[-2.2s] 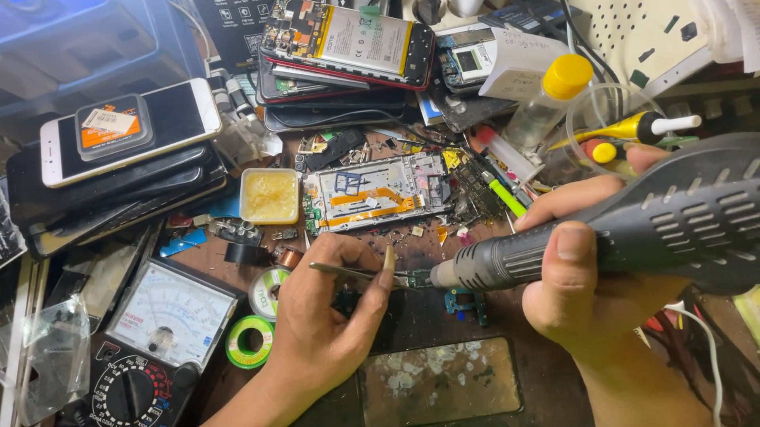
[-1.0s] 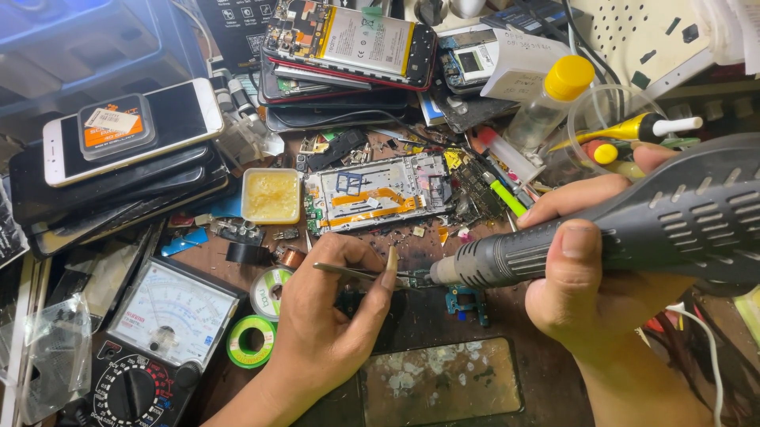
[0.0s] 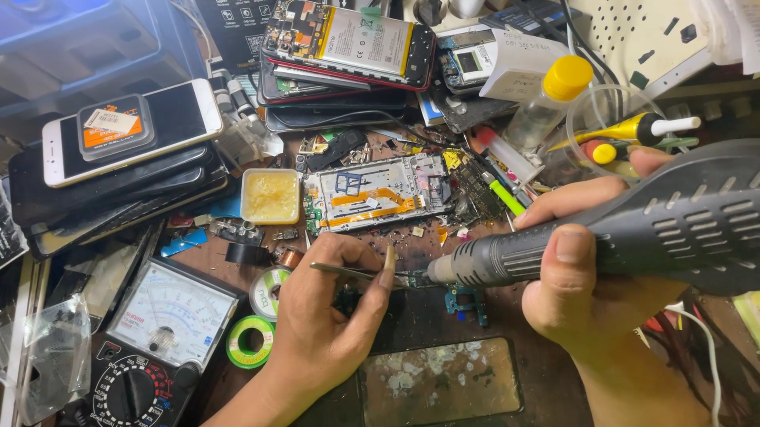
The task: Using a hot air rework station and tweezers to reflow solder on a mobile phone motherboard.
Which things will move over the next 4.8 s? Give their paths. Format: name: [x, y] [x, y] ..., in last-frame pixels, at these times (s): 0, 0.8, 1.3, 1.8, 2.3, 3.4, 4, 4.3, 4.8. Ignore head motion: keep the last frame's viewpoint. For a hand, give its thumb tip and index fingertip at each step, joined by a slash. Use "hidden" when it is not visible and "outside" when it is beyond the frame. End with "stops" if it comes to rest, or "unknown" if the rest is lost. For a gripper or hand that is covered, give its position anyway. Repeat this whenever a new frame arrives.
hot air gun: [615, 237] [617, 235] [622, 234] [621, 235] [621, 236] [624, 236] [629, 229] [656, 195] [668, 196]
right hand: [560, 225]/[547, 233] [561, 226]/[544, 246] [572, 225]/[547, 240] [569, 224]/[542, 240] [567, 224]/[541, 242] [574, 222]/[569, 222] outside/[683, 214] outside outside/[759, 204]

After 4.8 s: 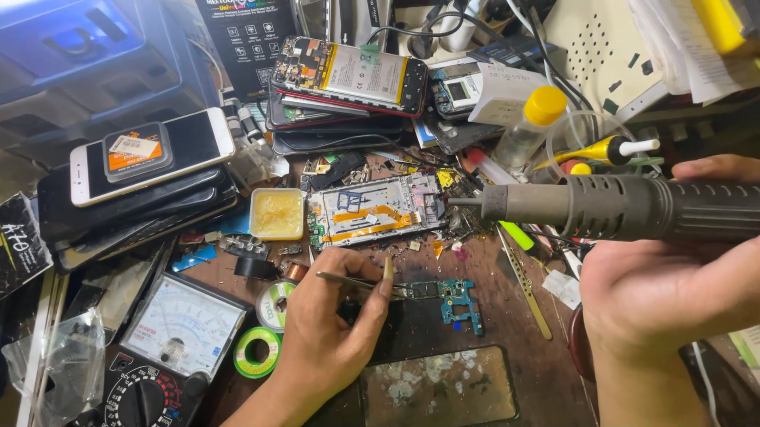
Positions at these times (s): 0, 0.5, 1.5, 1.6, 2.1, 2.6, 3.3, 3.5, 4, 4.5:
hot air gun: [629, 208] [629, 208] [627, 209] [627, 209] [629, 209] [715, 208] [692, 210] [680, 210] [631, 208] [628, 207]
right hand: outside/[707, 214] outside/[706, 209] outside/[701, 209] outside/[701, 210] outside/[712, 214] outside outside outside outside/[706, 214] outside/[716, 213]

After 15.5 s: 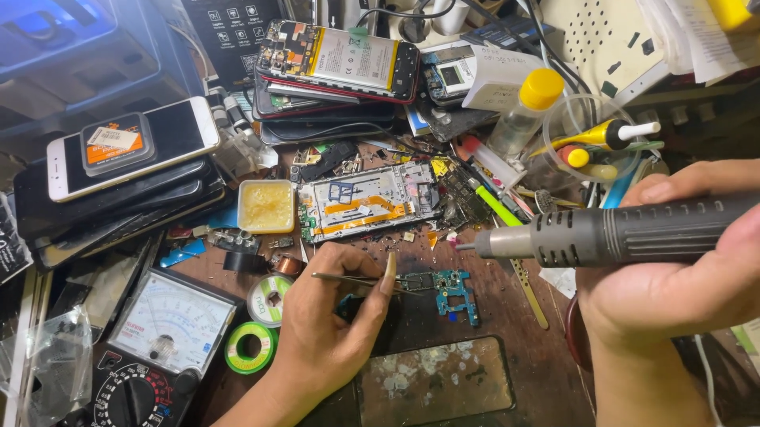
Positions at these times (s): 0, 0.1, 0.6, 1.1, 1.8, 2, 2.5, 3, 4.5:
hot air gun: [623, 235] [621, 238] [619, 237] [620, 233] [620, 216] stops
right hand: outside/[682, 212] outside/[678, 219] [757, 212]/[674, 214] [758, 224]/[689, 222] outside/[698, 205] outside/[693, 209] outside/[693, 207] outside/[692, 209] outside/[693, 215]

